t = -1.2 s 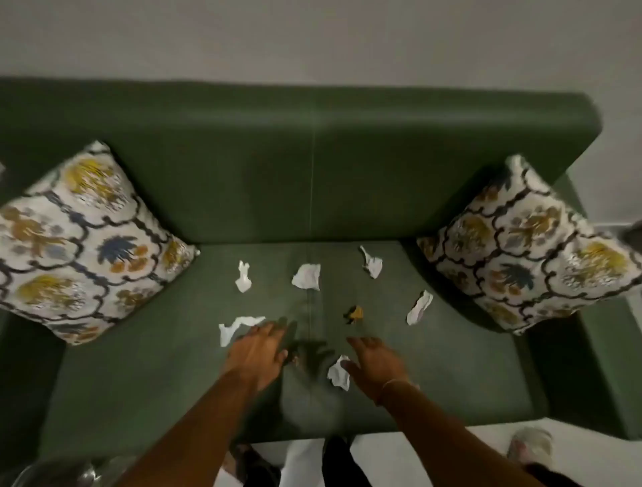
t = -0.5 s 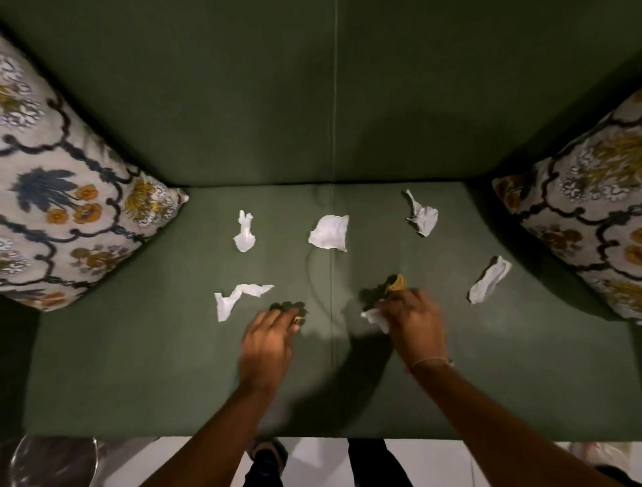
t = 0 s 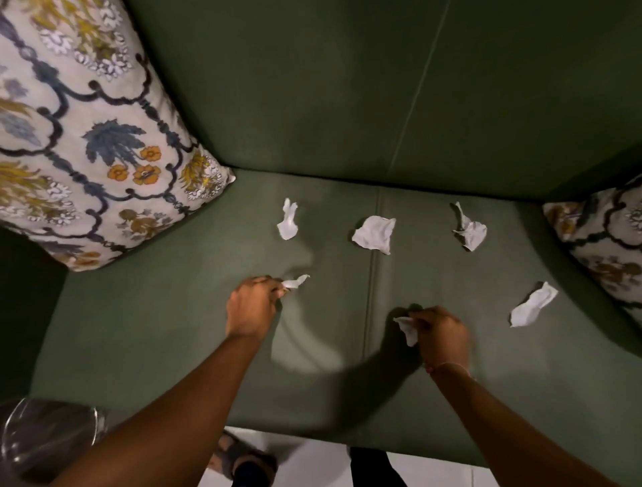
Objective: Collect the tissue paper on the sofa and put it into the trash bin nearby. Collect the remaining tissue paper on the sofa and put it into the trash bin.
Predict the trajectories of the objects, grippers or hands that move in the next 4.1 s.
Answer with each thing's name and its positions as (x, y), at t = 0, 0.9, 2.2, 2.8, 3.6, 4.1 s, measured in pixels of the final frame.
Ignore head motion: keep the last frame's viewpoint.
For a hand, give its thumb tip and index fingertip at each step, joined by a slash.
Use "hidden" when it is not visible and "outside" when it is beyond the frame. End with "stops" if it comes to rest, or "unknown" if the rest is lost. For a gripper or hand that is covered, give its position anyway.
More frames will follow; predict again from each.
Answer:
crumpled white tissue: (407, 329) (29, 444) hidden hidden hidden hidden
small twisted white tissue: (288, 221) (288, 221) (288, 221) (288, 221) (304, 247) (179, 346)
squarish white tissue: (374, 234) (374, 234) (374, 234) (374, 256) hidden hidden
white tissue with pointed tail: (470, 231) (470, 231) (470, 231) (470, 231) (447, 240) (258, 315)
oblong white tissue: (533, 304) (533, 304) (533, 304) (512, 303) (435, 261) (253, 329)
left hand: (279, 295)/(282, 292) (7, 462)/(13, 468) (331, 300)/(344, 288) (373, 252)/(374, 246) (302, 240)/(304, 232) (171, 338)/(173, 329)
right hand: (416, 323)/(407, 317) (24, 443)/(37, 431) (441, 320)/(434, 304) (523, 320)/(524, 301) (446, 258)/(443, 246) (255, 327)/(255, 316)

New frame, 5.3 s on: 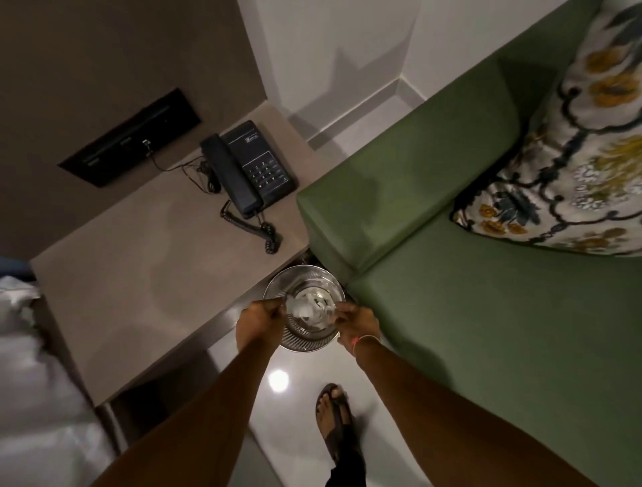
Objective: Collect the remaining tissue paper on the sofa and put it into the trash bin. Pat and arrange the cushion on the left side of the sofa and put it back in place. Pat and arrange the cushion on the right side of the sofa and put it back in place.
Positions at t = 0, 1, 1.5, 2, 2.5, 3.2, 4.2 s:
floral patterned cushion: (572, 161) (578, 146) outside outside stops
left hand: (282, 307)/(285, 299) (572, 178)/(540, 162) outside outside outside outside outside
right hand: (334, 321)/(329, 311) outside outside outside outside outside outside

